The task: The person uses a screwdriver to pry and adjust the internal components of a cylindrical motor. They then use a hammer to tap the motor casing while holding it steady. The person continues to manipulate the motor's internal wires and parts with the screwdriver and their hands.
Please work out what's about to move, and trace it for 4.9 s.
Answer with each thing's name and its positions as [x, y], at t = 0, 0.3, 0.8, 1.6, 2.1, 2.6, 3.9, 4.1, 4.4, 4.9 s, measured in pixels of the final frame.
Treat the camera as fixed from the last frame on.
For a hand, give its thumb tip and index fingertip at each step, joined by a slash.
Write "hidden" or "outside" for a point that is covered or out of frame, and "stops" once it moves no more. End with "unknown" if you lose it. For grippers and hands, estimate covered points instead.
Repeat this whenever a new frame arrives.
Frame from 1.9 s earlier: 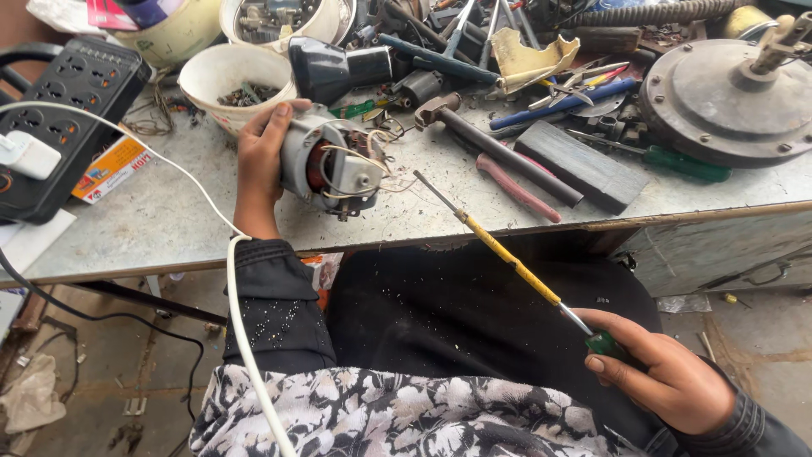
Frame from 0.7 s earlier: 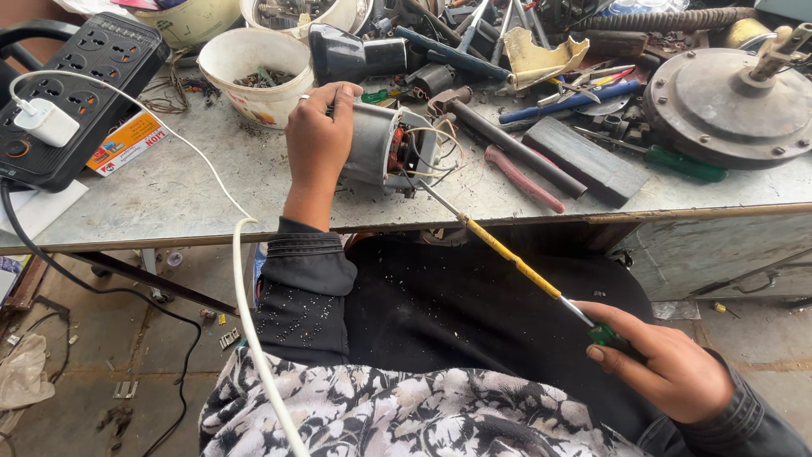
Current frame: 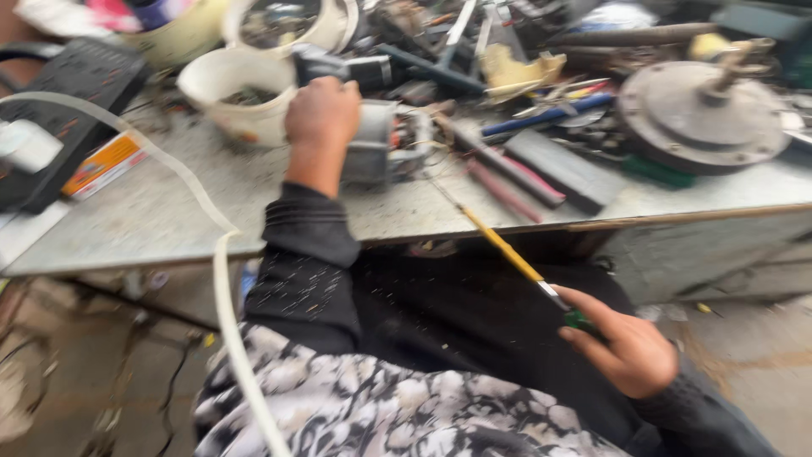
grey cylindrical electric motor: [378, 143] [372, 140] [366, 139] [375, 143] [380, 151] [377, 151] [380, 149] [383, 147] [382, 152] [392, 154]
long screwdriver with green handle and yellow-sleeved shaft: [523, 264] [503, 264] [523, 244] [502, 241] [491, 256] [492, 247] [495, 266] [493, 264] [474, 264] [452, 259]
left hand: [351, 84]/[336, 97] [357, 84]/[337, 94] [351, 89]/[332, 90] [378, 87]/[352, 98] [382, 96]/[366, 112] [381, 97]/[362, 112] [370, 92]/[346, 105] [375, 89]/[348, 105] [384, 94]/[363, 101] [402, 83]/[372, 111]
right hand: [559, 333]/[554, 278] [557, 333]/[548, 284] [567, 315]/[563, 267] [538, 310]/[531, 258] [518, 329]/[514, 276] [529, 313]/[522, 273] [539, 336]/[516, 296] [531, 323]/[509, 288] [509, 322]/[488, 288] [468, 321]/[457, 283]

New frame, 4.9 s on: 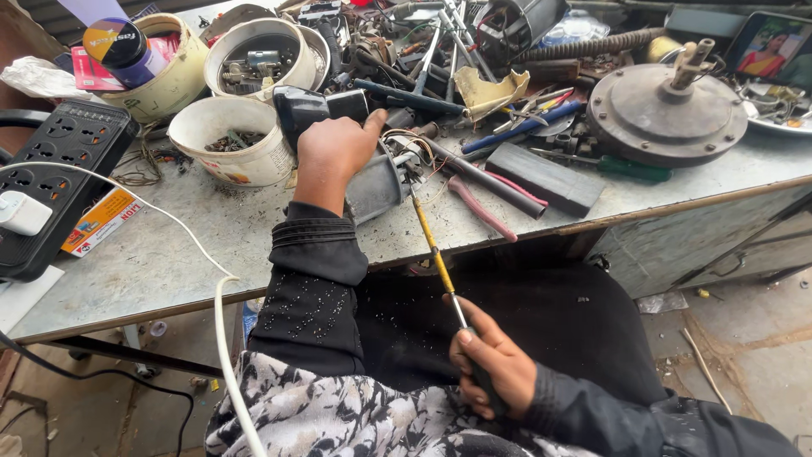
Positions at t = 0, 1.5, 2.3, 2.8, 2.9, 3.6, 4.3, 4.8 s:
grey cylindrical electric motor: [377, 182] [395, 217] [402, 182] [393, 169] [394, 168] [378, 175] [374, 176] [393, 176]
long screwdriver with green handle and yellow-sleeved shaft: [444, 275] [488, 311] [560, 293] [583, 252] [571, 261] [542, 265] [524, 281] [561, 286]
left hand: [379, 115]/[354, 144] [443, 156]/[395, 174] [444, 95]/[414, 114] [449, 206]/[433, 206] [418, 216]/[401, 229] [346, 208]/[363, 196] [342, 238]/[342, 197] [293, 257]/[277, 195]
right hand: [467, 335]/[452, 298] [561, 364]/[517, 311] [631, 377]/[590, 287] [635, 347]/[615, 263] [624, 351]/[601, 267] [588, 336]/[566, 267] [585, 346]/[552, 286] [631, 355]/[588, 289]

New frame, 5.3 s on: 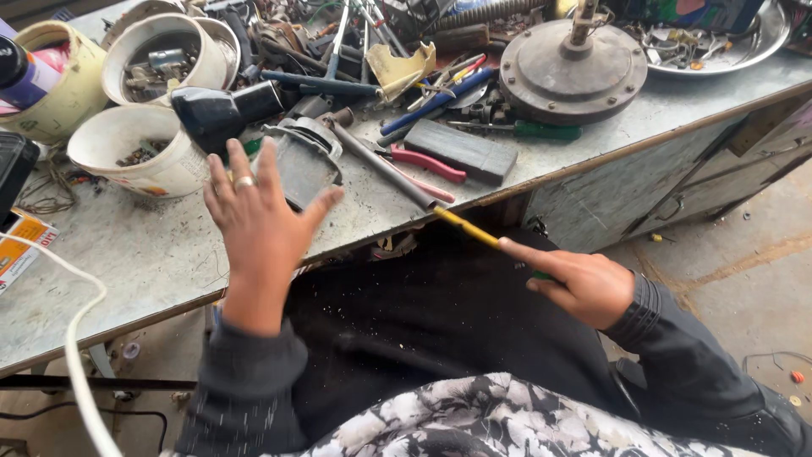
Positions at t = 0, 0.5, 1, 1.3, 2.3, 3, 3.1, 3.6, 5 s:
grey cylindrical electric motor: [299, 168] [274, 156] [283, 170] [287, 172] [294, 170] [295, 168] [297, 166] [291, 170] [289, 157]
long screwdriver with green handle and yellow-sleeved shaft: [482, 236] [483, 242] [396, 265] [389, 263] [365, 243] [365, 253] [366, 255] [366, 267] [367, 277]
left hand: [343, 195]/[266, 140] [265, 137]/[247, 128] [256, 143]/[268, 139] [263, 149]/[273, 145] [324, 174]/[272, 115] [319, 179]/[284, 119] [320, 179]/[282, 118] [327, 170]/[262, 112] [319, 140]/[240, 102]
right hand: [533, 292]/[499, 236] [531, 302]/[507, 246] [454, 306]/[421, 261] [436, 307]/[405, 258] [427, 296]/[394, 247] [425, 307]/[380, 255] [427, 307]/[383, 256] [418, 313]/[387, 265] [438, 352]/[403, 289]

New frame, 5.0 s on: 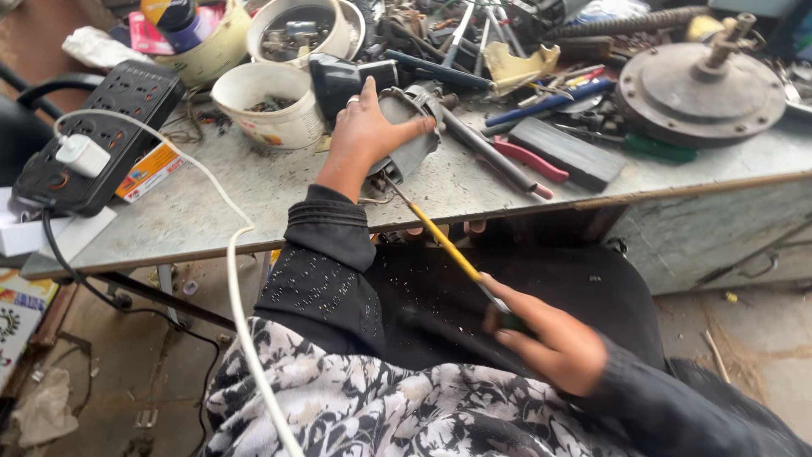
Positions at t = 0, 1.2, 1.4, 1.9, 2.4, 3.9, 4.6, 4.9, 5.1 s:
grey cylindrical electric motor: [405, 135] [370, 125] [371, 122] [394, 127] [408, 131] [415, 132] stops
long screwdriver with green handle and yellow-sleeved shaft: [457, 256] [466, 143] [472, 141] [527, 159] [536, 161] [543, 107] stops
left hand: [433, 125]/[367, 80] [369, 183]/[357, 156] [382, 192]/[360, 151] [382, 172]/[373, 158] [372, 167]/[371, 155] [389, 177]/[384, 158] stops
right hand: [511, 341]/[488, 275] [534, 190]/[510, 168] [548, 189]/[525, 167] [606, 187]/[593, 164] [605, 209]/[593, 181] [459, 180]/[456, 165] [453, 171]/[449, 180] [458, 181]/[450, 178] [453, 187]/[450, 178]

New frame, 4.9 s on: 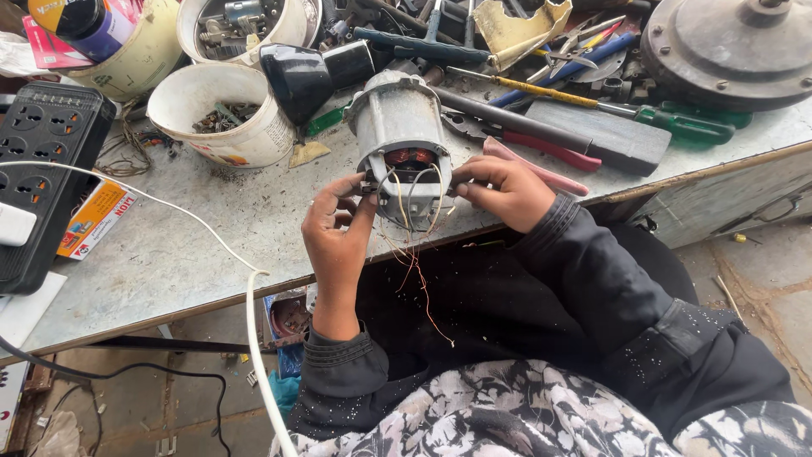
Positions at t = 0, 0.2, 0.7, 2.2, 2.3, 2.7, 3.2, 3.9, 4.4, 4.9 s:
grey cylindrical electric motor: [401, 140] [402, 142] [403, 140] [404, 142] [403, 143] [401, 144] [387, 150] [403, 139] [390, 156] [385, 150]
long screwdriver with green handle and yellow-sleeved shaft: [590, 103] [590, 103] [590, 103] [590, 103] [590, 103] [590, 103] [590, 103] [572, 102] [740, 75] [694, 126]
left hand: [377, 198]/[365, 180] [381, 203]/[365, 182] [367, 194]/[361, 184] [389, 208]/[384, 196] [388, 206]/[383, 195] [402, 210]/[384, 167] [442, 191]/[394, 141] [379, 69]/[368, 78] [354, 99]/[364, 86] [352, 89]/[358, 85]
right hand: [462, 191]/[450, 186] [457, 200]/[451, 187] [448, 198]/[451, 186] [469, 184]/[465, 164] [469, 183]/[464, 162] [476, 180]/[468, 155] [502, 185]/[486, 157] [674, 137]/[670, 99] [772, 188]/[791, 165] [678, 269]/[681, 214]

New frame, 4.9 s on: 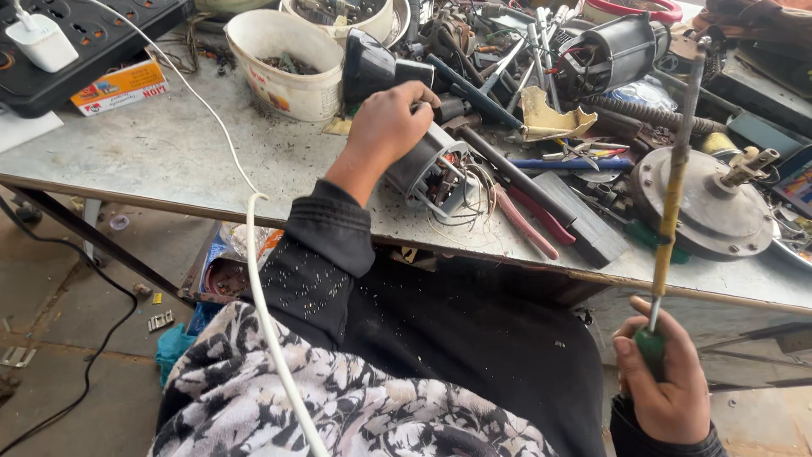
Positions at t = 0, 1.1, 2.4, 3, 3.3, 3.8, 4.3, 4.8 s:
grey cylindrical electric motor: [428, 165] [428, 178] [434, 179] [443, 184] [441, 181] [438, 177] [437, 176] [428, 180]
long screwdriver with green handle and yellow-sleeved shaft: [667, 235] [513, 285] [557, 272] [565, 281] [567, 279] [565, 255] [573, 248] [578, 257]
left hand: [428, 107]/[431, 107] [457, 127]/[431, 125] [453, 123]/[426, 110] [440, 124]/[421, 119] [437, 125]/[422, 122] [433, 120]/[423, 121] [431, 119]/[419, 123] [424, 118]/[411, 120]
right hand: [615, 351]/[631, 308] [571, 392]/[559, 341] [644, 366]/[621, 319] [627, 383]/[613, 312] [653, 373]/[638, 329] [629, 336]/[653, 306] [677, 334]/[670, 293] [654, 350]/[664, 313]

